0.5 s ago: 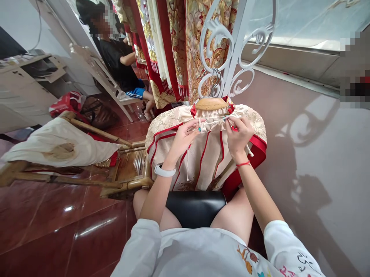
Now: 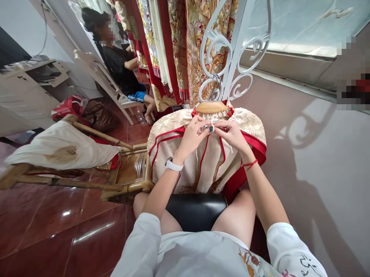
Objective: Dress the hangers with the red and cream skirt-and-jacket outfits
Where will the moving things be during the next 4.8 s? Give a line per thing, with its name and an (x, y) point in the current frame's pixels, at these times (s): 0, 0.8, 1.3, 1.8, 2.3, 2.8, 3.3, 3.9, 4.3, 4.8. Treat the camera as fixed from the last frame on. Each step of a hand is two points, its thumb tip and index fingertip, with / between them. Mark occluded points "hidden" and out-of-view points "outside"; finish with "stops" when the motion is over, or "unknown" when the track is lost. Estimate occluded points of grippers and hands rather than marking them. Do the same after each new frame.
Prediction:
left hand: (210, 129)/(215, 126) (202, 127)/(200, 130) (195, 133)/(199, 132) (158, 124)/(157, 125) (161, 127)/(157, 129) (169, 140)/(163, 130) (160, 141)/(162, 137) (150, 129)/(151, 128) (150, 135)/(147, 131) (150, 134)/(148, 134)
right hand: (210, 128)/(207, 132) (234, 122)/(223, 129) (237, 125)/(239, 131) (248, 134)/(257, 118) (258, 127)/(255, 120) (242, 139)/(256, 114) (238, 119)/(236, 105) (236, 118)/(233, 111) stops

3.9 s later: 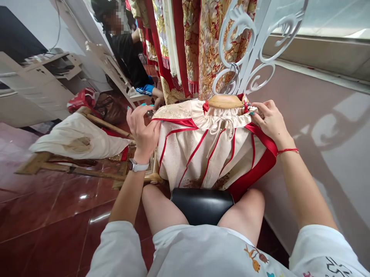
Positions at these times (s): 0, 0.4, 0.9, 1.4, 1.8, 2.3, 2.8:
left hand: (160, 123)/(161, 123) (159, 130)/(156, 125) (159, 128)/(157, 129) (160, 127)/(161, 128) (149, 145)/(149, 148) (174, 145)/(171, 136) (184, 139)/(175, 126)
right hand: (252, 114)/(248, 107) (252, 115)/(246, 108) (251, 114)/(247, 107) (252, 115)/(247, 108) (252, 114)/(248, 108) (259, 114)/(260, 106) (263, 119)/(265, 111)

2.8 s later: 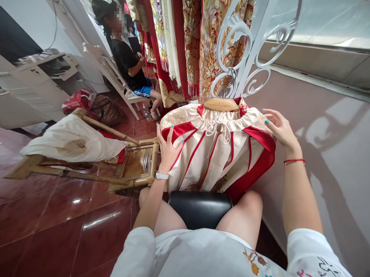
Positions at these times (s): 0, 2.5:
gold-embroidered cream jacket with red trim: (74, 142) (206, 241)
right hand: (261, 122)/(262, 114) (208, 195)/(211, 198)

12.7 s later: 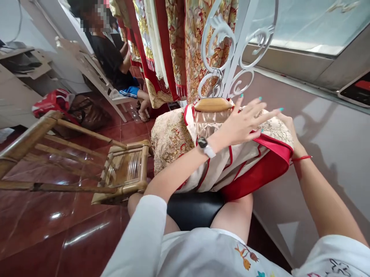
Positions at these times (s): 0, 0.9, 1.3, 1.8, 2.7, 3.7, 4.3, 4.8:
gold-embroidered cream jacket with red trim: (194, 138) (185, 140) (183, 140) (187, 146) (185, 149) (188, 153) (193, 148) (193, 152)
left hand: (252, 131)/(265, 116) (249, 127)/(257, 121) (244, 125)/(248, 124) (241, 127)/(252, 118) (193, 228)/(186, 220) (183, 167)/(175, 161) (201, 176)/(207, 164) (190, 121)/(184, 117)

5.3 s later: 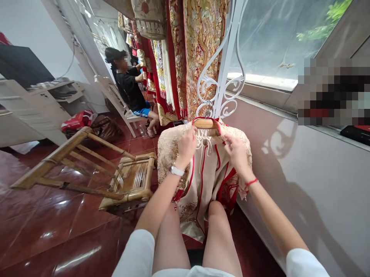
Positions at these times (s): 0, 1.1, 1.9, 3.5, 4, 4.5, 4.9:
gold-embroidered cream jacket with red trim: (191, 155) (197, 156) (199, 153) (198, 155) (194, 153) (197, 156) (197, 154)
left hand: (190, 133)/(195, 127) (206, 171)/(208, 170) (177, 196)/(173, 193) (200, 208)/(197, 209) (188, 208)/(185, 217) (193, 209)/(189, 215) (195, 211)/(192, 209)
right hand: (229, 142)/(226, 132) (206, 180)/(204, 182) unknown

